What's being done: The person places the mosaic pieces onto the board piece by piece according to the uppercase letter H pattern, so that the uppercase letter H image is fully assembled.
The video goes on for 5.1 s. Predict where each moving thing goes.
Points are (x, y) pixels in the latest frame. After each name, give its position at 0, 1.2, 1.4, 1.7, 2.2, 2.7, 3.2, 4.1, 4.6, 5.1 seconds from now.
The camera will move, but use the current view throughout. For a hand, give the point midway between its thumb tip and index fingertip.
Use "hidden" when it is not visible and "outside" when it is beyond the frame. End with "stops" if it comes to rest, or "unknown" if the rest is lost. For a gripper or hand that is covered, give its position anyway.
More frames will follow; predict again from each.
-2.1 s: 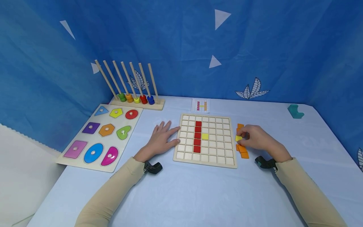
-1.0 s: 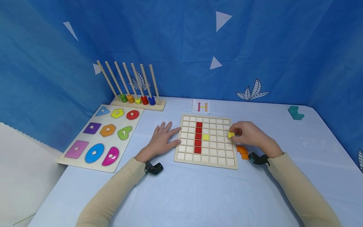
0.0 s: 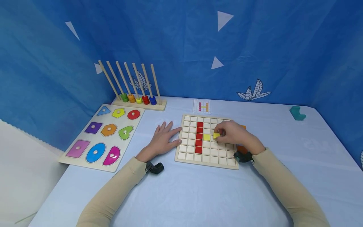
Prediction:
right hand: (216, 138) (214, 139) (214, 139) (214, 139) (214, 139) (217, 138) (231, 130) (243, 127) stops

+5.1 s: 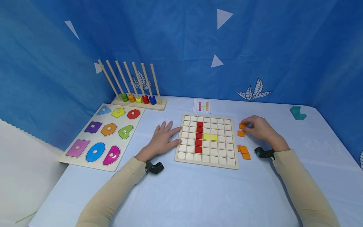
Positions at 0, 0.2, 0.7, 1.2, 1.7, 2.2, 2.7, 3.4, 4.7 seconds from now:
orange square tile: (242, 126) (242, 126) (244, 126) (244, 127) (241, 126) (234, 124) (227, 123) (222, 124) (221, 126)
right hand: (243, 127) (243, 127) (243, 128) (244, 128) (241, 128) (233, 126) (227, 125) (222, 126) (221, 127)

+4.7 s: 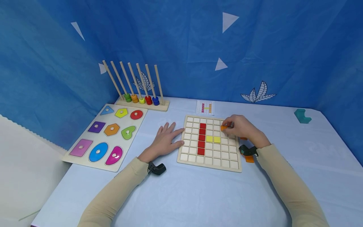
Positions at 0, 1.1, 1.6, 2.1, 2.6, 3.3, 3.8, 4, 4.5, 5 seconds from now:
orange square tile: (244, 139) (243, 135) (243, 135) (244, 135) (244, 136) (244, 135) (244, 135) (244, 135) (238, 132) (229, 131)
right hand: (224, 129) (242, 136) (242, 136) (242, 137) (242, 137) (243, 138) (243, 137) (243, 137) (236, 135) (227, 134)

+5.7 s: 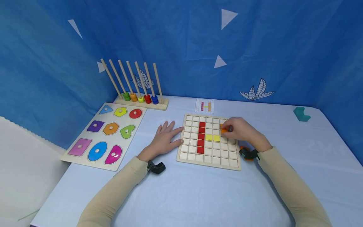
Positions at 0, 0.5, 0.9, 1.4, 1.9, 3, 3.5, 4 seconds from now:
right hand: (222, 133) (222, 134) (224, 134) (226, 133) (227, 133) (243, 146) (246, 153) (246, 153)

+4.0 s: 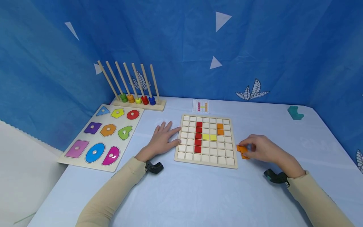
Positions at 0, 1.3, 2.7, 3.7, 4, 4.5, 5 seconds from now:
orange square tile: (243, 149) (243, 149) (226, 137) (222, 137) stops
right hand: (242, 152) (244, 152) (225, 140) (220, 140) stops

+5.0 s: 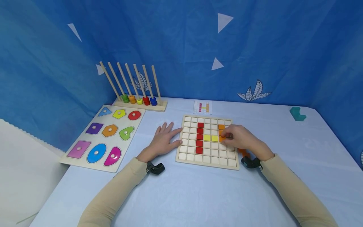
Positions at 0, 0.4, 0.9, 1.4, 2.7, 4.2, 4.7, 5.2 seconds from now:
orange square tile: (240, 151) (240, 151) (240, 151) (240, 151) (242, 147) (235, 144) (227, 143) (223, 143)
right hand: (223, 141) (224, 141) (225, 140) (235, 144) (241, 150) (235, 147) (226, 146) (222, 146)

